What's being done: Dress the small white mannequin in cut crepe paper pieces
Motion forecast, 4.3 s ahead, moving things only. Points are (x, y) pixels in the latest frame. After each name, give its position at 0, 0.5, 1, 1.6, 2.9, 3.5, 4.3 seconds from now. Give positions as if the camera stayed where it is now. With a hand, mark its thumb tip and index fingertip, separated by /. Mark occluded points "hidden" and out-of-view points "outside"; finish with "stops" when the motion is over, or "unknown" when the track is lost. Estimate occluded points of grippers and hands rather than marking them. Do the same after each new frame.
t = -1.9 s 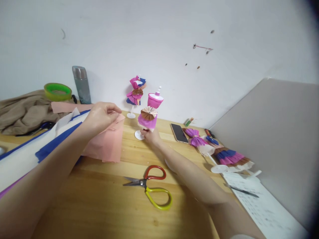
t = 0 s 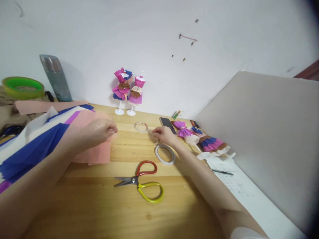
small white mannequin with pink waistband: (186, 133) (187, 133) (176, 135) (141, 140) (145, 141) (150, 138) (150, 142)
purple, white and brown crepe paper dress: (183, 130) (184, 130) (175, 130) (145, 132) (149, 134) (156, 134) (155, 138)
peach crepe paper strip: (115, 129) (123, 133) (131, 137) (131, 137) (131, 137) hidden hidden
right hand: (155, 133)/(153, 133) (190, 139)/(188, 138) unknown

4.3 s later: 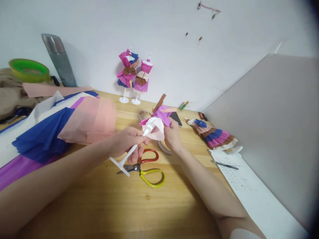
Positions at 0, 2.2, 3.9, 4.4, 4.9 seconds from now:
small white mannequin with pink waistband: (152, 125) (146, 133) (130, 124) (133, 109) (148, 115)
purple, white and brown crepe paper dress: (159, 119) (165, 121) hidden (185, 116) (145, 136)
left hand: (146, 140)/(145, 145) (142, 145)/(136, 143) (129, 126)/(134, 127) (125, 113)/(120, 113) (147, 127)/(143, 124)

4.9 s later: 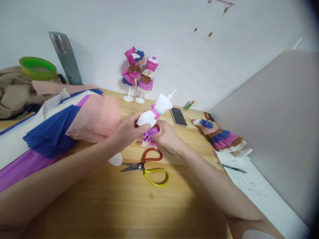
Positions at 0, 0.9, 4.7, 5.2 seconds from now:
small white mannequin with pink waistband: (154, 114) (148, 102) (143, 103) (151, 116)
purple, white and brown crepe paper dress: (150, 135) (201, 149) hidden hidden
left hand: (152, 126)/(148, 123) (149, 111)/(151, 116) (141, 115)/(141, 114) (149, 125)/(147, 127)
right hand: (148, 138)/(147, 134) (186, 126)/(183, 130) unknown

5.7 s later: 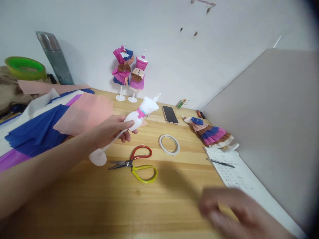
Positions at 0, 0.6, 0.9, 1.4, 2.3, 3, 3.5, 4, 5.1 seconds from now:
small white mannequin with pink waistband: (140, 115) (133, 107) (134, 107) (133, 111) (133, 112) (126, 104) (129, 108) (138, 114) (160, 95)
small purple paper scrap: hidden hidden hidden (134, 117) (132, 116) (166, 108) (167, 129) stops
left hand: (139, 123)/(136, 130) (128, 112)/(132, 125) (133, 116)/(131, 120) (136, 125)/(122, 121) (136, 121)/(134, 123) (127, 111)/(130, 119) (132, 117)/(136, 124) (121, 121)/(121, 123) (110, 118)/(115, 115)
right hand: (195, 190)/(193, 198) (135, 105)/(139, 111) (136, 107)/(143, 114) (134, 113)/(140, 120) (135, 111)/(139, 117) (172, 103)/(173, 111) (164, 104)/(169, 115) (142, 117)/(143, 121) (160, 101)/(162, 105)

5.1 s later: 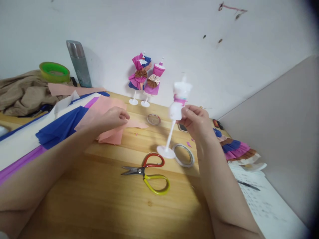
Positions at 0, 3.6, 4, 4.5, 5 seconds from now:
small white mannequin with pink waistband: (179, 103) (159, 110) (165, 114) stops
peach crepe paper sheet: (104, 119) (105, 139) stops
bright pink crepe paper piece: hidden (110, 103) (106, 97) (117, 95) (117, 98)
left hand: (125, 122)/(129, 119) (108, 106)/(110, 100) (108, 97)/(103, 92) (114, 93)/(112, 82) (116, 102)/(117, 96)
right hand: (179, 110)/(180, 114) (156, 120)/(159, 107) (155, 120)/(158, 112) (163, 117)/(161, 107) (193, 107)/(201, 98)

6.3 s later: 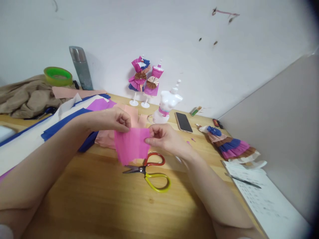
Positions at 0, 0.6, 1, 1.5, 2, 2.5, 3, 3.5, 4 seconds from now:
bright pink crepe paper piece: (132, 144) (132, 139) (132, 129) (136, 126) (136, 125) (141, 131) (141, 133) (138, 126) (149, 134)
scissors with red and yellow handles: (145, 171) (145, 171) (156, 177) (197, 145) (183, 142) (184, 139) (183, 139) (193, 150) (185, 142)
left hand: (130, 133)/(127, 134) (134, 129)/(132, 130) (133, 119)/(135, 120) (135, 113)/(139, 114) (132, 109)/(137, 108) (137, 117)/(141, 117) (140, 121)/(142, 120) (136, 113)/(139, 113) (145, 123)/(148, 123)
right hand: (143, 141)/(151, 142) (154, 164)/(150, 163) (174, 185)/(158, 177) (203, 169)/(180, 138) (178, 158)/(168, 138) (163, 140)/(170, 134) (162, 140)/(169, 135) (183, 150)/(175, 139) (164, 142)/(176, 137)

